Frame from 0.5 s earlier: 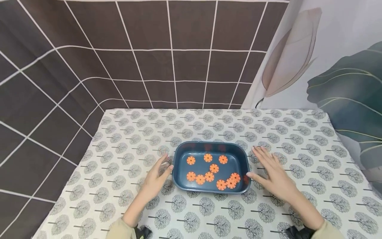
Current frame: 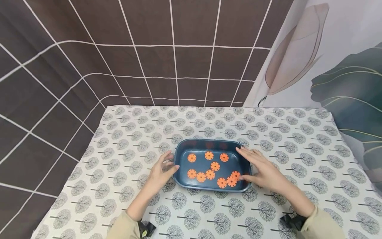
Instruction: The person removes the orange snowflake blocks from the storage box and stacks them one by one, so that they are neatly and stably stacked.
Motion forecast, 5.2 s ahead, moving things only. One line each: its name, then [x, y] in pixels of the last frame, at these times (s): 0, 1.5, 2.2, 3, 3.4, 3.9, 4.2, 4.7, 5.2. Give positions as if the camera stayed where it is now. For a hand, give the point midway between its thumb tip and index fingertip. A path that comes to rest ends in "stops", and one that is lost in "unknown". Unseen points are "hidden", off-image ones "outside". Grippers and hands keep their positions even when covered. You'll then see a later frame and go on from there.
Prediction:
orange snowflake block: [236, 176] [235, 175] [235, 176] [234, 176] [234, 176] [234, 176] [233, 175] [231, 171] [240, 164]
right hand: [242, 165] [237, 175] [238, 180] [239, 179] [237, 178] [235, 179] [234, 179] [230, 172] [242, 167]

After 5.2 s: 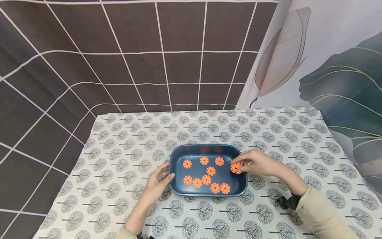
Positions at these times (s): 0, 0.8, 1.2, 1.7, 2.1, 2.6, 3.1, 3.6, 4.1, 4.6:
orange snowflake block: [236, 167] [256, 165] [260, 169] [257, 172] [257, 173] stops
right hand: [238, 170] [260, 167] [263, 171] [260, 174] [259, 175] [258, 176] [259, 176] [259, 170] [245, 169] [230, 180]

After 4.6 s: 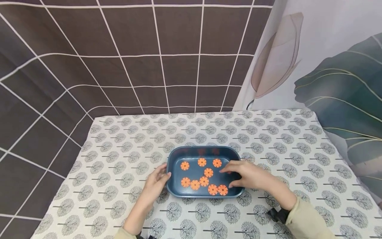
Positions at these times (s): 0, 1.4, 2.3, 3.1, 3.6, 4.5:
orange snowflake block: [223, 190] [221, 190] [218, 188] [217, 186] [214, 183] [234, 171]
right hand: [227, 181] [223, 193] [222, 191] [219, 189] [215, 186] [234, 174]

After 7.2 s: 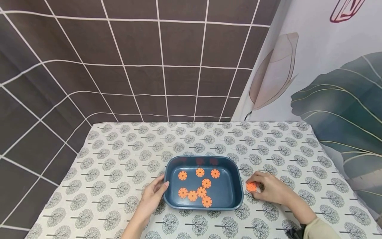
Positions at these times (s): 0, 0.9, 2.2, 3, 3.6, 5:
orange snowflake block: [215, 173] [215, 173] [215, 174] [214, 175] [211, 175] [220, 164]
right hand: [253, 190] [244, 173] [216, 174] [215, 177] [212, 176] [222, 165]

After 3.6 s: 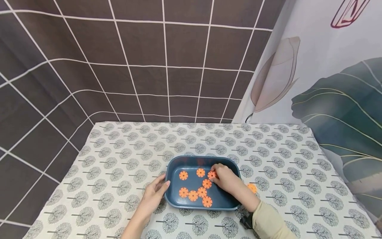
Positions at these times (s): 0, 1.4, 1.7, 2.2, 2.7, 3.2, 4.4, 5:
orange snowflake block: [212, 175] [221, 165] [228, 165] [237, 174] [243, 181] [254, 183] [252, 189] [252, 189]
right hand: [213, 176] [223, 166] [230, 167] [239, 177] [246, 183] [257, 186] [255, 191] [253, 191]

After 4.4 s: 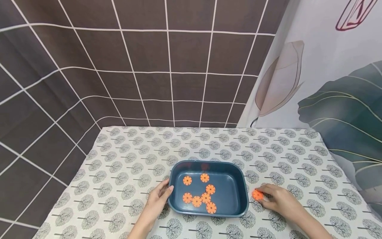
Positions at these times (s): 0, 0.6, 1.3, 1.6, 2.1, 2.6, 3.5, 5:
right hand: [261, 198] [259, 197] [259, 188] [253, 182] [230, 182] [216, 186] [210, 191] [208, 190]

